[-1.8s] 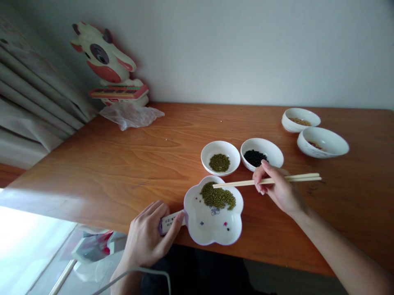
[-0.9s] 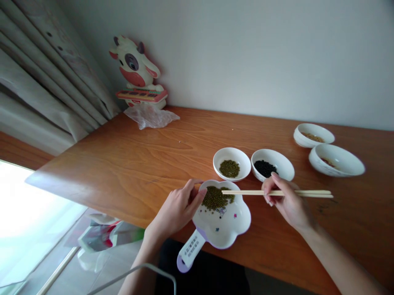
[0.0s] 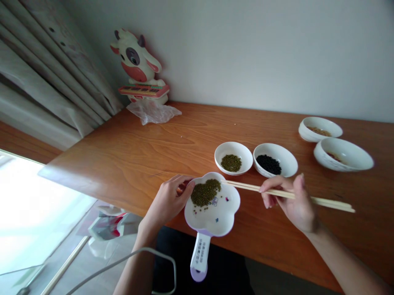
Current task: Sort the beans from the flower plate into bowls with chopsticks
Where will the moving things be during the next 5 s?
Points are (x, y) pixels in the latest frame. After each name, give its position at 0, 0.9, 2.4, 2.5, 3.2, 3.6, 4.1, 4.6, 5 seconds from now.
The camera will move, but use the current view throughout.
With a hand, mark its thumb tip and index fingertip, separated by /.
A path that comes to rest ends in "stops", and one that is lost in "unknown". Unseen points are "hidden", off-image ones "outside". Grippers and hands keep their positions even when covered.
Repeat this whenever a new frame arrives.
flower-shaped plate with handle: (212, 206) (214, 200) (216, 202) (216, 202) (220, 203) (221, 203) (224, 203) stops
pair of wooden chopsticks: (287, 195) (290, 203) (280, 189) (281, 189) (285, 193) (289, 195) (280, 194) (279, 195) (278, 199)
left hand: (195, 183)/(198, 183) (194, 190)/(198, 179) (192, 201)/(201, 174) (192, 201)/(200, 174) (202, 184)/(208, 174) (197, 181)/(202, 175) (199, 183)/(205, 176) (201, 183)/(205, 190) (201, 184)/(198, 194)
right hand: (304, 177)/(264, 194) (298, 187)/(264, 203) (280, 170)/(263, 189) (282, 169)/(264, 189) (288, 174)/(266, 193) (302, 176)/(267, 198) (288, 178)/(257, 199) (287, 179)/(257, 198) (292, 185)/(258, 204)

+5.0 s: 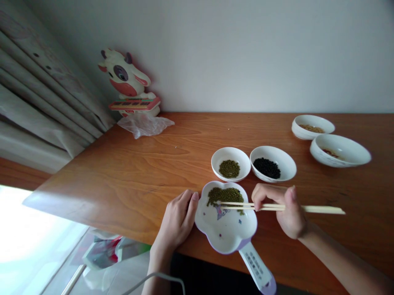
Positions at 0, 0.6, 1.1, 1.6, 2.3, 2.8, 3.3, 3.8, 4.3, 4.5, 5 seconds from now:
pair of wooden chopsticks: (281, 207) (276, 211) (277, 211) (274, 211) (267, 206) (258, 222) (259, 222) (268, 187) (271, 194) (274, 194) (261, 225)
right hand: (293, 191)/(260, 214) (287, 198)/(255, 217) (283, 194)/(255, 216) (271, 197)/(254, 218) (261, 197)/(254, 212) (248, 216)/(243, 226) (250, 217)/(248, 230) (267, 189)/(261, 186) (272, 189)/(255, 198) (277, 186)/(255, 204) (249, 224)/(239, 229)

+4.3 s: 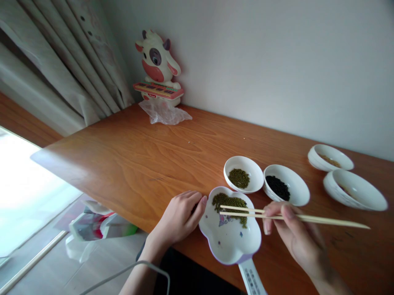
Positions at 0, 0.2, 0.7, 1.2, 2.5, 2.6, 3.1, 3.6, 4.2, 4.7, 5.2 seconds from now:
pair of wooden chopsticks: (287, 217) (291, 218) (271, 246) (268, 245) (306, 231) (306, 231) (303, 229) (299, 232) (312, 235) (324, 226) (313, 243)
right hand: (288, 212)/(269, 217) (295, 211)/(268, 222) (257, 241)/(246, 243) (257, 237)/(245, 245) (317, 215)/(276, 227) (313, 214)/(275, 227) (309, 214)/(273, 226) (300, 216)/(271, 227) (339, 223)/(285, 231) outside/(310, 217) (340, 239)/(280, 239)

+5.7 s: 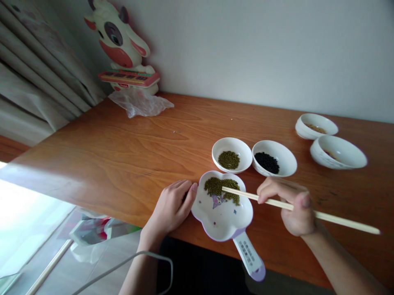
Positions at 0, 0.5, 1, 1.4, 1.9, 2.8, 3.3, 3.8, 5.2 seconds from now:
pair of wooden chopsticks: (292, 207) (286, 202) (287, 203) (291, 201) (293, 203) (284, 207) (275, 221) (306, 205) (272, 218)
right hand: (300, 199)/(261, 207) (294, 191)/(258, 203) (295, 192)/(258, 204) (307, 189)/(264, 203) (306, 189)/(263, 203) (282, 195)/(256, 211) (272, 217)/(249, 222) (304, 184)/(281, 214) (263, 213)/(249, 219)

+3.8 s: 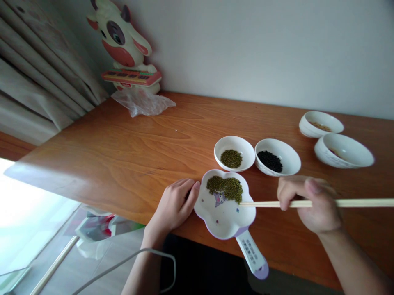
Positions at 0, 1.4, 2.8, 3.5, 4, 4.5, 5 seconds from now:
pair of wooden chopsticks: (310, 203) (276, 217) (291, 199) (286, 201) (286, 201) (289, 204) (290, 204)
right hand: (309, 183)/(285, 212) (266, 212)/(252, 217) (295, 180)/(264, 198) (292, 185)/(259, 200) (292, 189)/(262, 202) (296, 191)/(264, 202) (294, 190)/(265, 203)

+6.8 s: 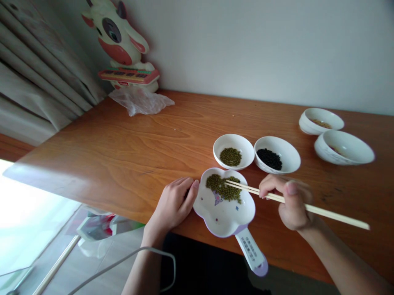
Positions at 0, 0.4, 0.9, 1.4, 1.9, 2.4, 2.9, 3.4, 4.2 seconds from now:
pair of wooden chopsticks: (289, 202) (307, 208) (313, 191) (293, 206) (298, 203) (290, 202) (299, 198) stops
right hand: (289, 187)/(265, 201) (335, 198)/(277, 205) (373, 187)/(295, 186) (308, 190)/(269, 214) (306, 182)/(275, 213) (296, 184)/(267, 210) (307, 172)/(281, 210) (298, 178)/(271, 207) (300, 174)/(273, 203)

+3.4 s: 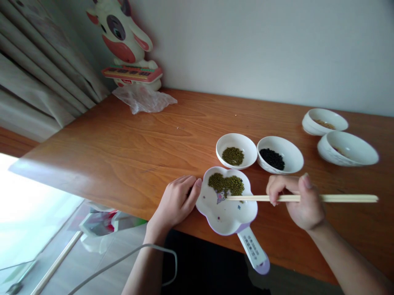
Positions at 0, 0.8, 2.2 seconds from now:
pair of wooden chopsticks: (299, 198) (300, 196) (287, 207)
right hand: (301, 177)/(273, 205) (304, 173)/(275, 202) (289, 192)/(261, 210)

